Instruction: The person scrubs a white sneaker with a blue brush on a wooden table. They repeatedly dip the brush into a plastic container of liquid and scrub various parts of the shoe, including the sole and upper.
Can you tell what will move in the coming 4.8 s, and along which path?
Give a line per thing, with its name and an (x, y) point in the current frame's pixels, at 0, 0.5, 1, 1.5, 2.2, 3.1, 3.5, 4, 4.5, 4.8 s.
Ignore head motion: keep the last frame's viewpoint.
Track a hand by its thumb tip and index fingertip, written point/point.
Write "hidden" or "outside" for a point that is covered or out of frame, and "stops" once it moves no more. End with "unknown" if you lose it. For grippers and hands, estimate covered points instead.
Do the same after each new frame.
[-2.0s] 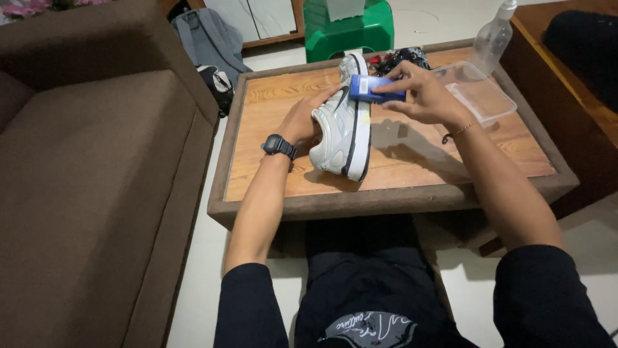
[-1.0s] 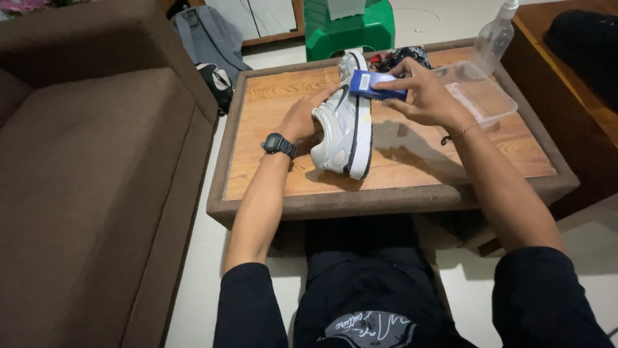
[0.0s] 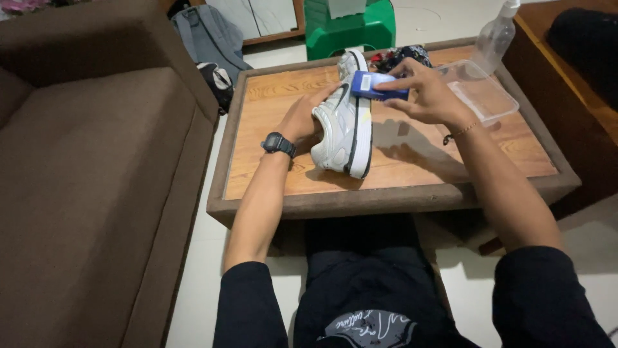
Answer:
blue scrub brush: (380, 86) (380, 94) (455, 78) (358, 114) (343, 130) (356, 118) (355, 117) (358, 112) (364, 103) (364, 109)
right hand: (387, 104)/(377, 90) (390, 112)/(380, 97) (462, 99)/(457, 67) (375, 119)/(359, 115) (341, 155)/(347, 132) (359, 146)/(339, 120) (360, 145)/(342, 118) (362, 140)/(349, 121) (369, 136)/(359, 123) (377, 140)/(362, 125)

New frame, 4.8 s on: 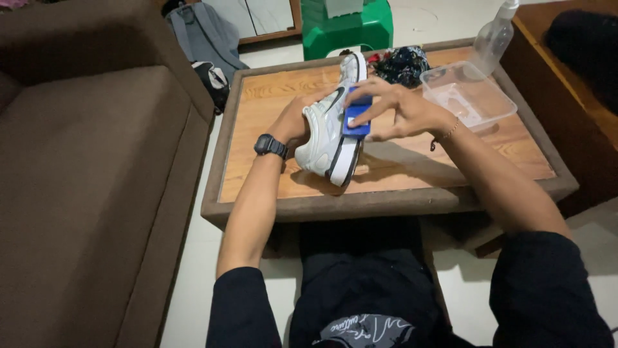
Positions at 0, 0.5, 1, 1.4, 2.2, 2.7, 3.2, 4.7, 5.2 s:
blue scrub brush: (357, 111) (360, 105) (362, 95) (362, 78) (356, 91) (341, 125) (344, 128) (348, 133) (348, 122)
left hand: (328, 112)/(339, 91) (328, 108)/(338, 88) (329, 109)/(340, 89) (334, 116)/(344, 101) (338, 122)/(345, 103) (337, 118)/(342, 101) (337, 118)/(345, 96) (337, 119)/(342, 91) (335, 120)/(340, 91)
right hand: (371, 143)/(355, 128) (368, 136)/(355, 119) (367, 124)/(356, 108) (370, 99)/(355, 84) (363, 113)/(348, 95) (346, 154)/(326, 128) (349, 154)/(329, 131) (359, 152)/(335, 140) (357, 140)/(338, 130)

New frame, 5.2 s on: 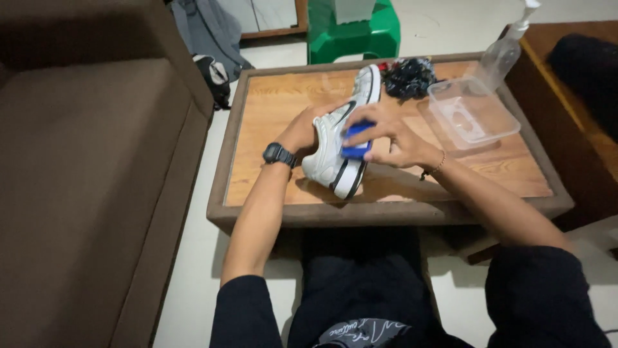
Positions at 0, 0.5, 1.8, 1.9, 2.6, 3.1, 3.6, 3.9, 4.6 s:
blue scrub brush: (357, 139) (358, 132) (368, 132) (366, 144) (357, 143) (359, 144) (360, 145) (368, 124) (460, 95)
left hand: (341, 132)/(347, 104) (340, 131)/(348, 104) (348, 131)/(354, 112) (349, 130)/(355, 111) (346, 132)/(351, 116) (347, 131)/(353, 116) (340, 123)/(351, 110) (342, 127)/(353, 111) (344, 122)/(351, 105)
right hand: (365, 158)/(346, 146) (361, 151)/(345, 140) (369, 157)/(354, 128) (375, 169)/(347, 143) (360, 165)/(341, 138) (360, 169)/(343, 145) (370, 160)/(347, 146) (372, 136)/(360, 128) (461, 109)/(463, 90)

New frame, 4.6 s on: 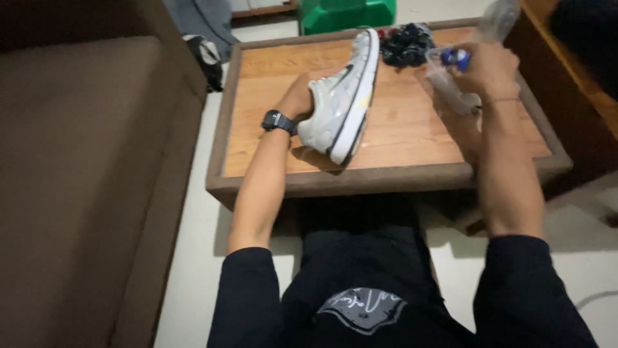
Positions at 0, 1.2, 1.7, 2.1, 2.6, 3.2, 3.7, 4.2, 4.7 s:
blue scrub brush: (456, 59) (378, 79) (375, 80) stops
right hand: (457, 73)/(459, 54) (380, 96)/(367, 85) (377, 98)/(364, 83) (375, 98)/(364, 88) (383, 95)/(363, 80) (373, 101)/(361, 81) (372, 98)/(364, 82) stops

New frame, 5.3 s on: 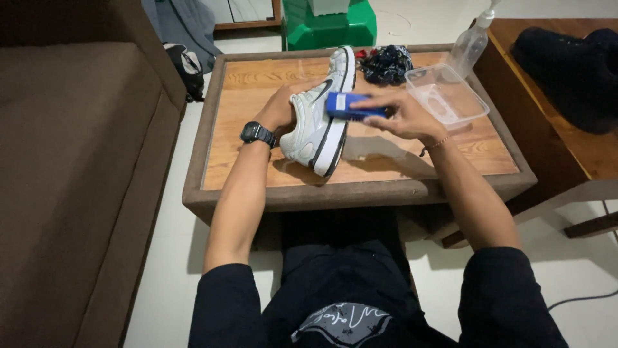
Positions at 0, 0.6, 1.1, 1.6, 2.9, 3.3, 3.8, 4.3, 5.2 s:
blue scrub brush: (355, 106) (387, 81) (432, 93) (390, 68) (346, 105) (354, 94) (360, 96) (430, 95) (353, 104)
right hand: (362, 119)/(351, 104) (387, 99)/(380, 88) (440, 112)/(440, 98) (394, 88)/(391, 64) (347, 117)/(335, 106) (354, 106)/(343, 95) (364, 108)/(345, 86) (433, 105)/(424, 85) (348, 113)/(339, 105)

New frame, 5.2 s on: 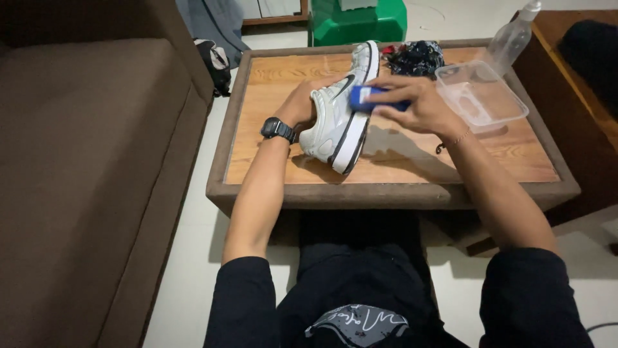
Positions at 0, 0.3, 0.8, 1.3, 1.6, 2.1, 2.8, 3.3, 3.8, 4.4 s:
blue scrub brush: (380, 100) (380, 94) (379, 86) (381, 86) (378, 87) (381, 86) (378, 86) (379, 86) (380, 89) (378, 103)
right hand: (374, 109)/(364, 101) (378, 106)/(370, 92) (381, 103)/(371, 90) (382, 104)/(374, 90) (379, 108)/(369, 93) (379, 103)/(371, 94) (380, 105)/(370, 92) (383, 104)/(368, 87) (379, 107)/(369, 93) (384, 118)/(369, 104)

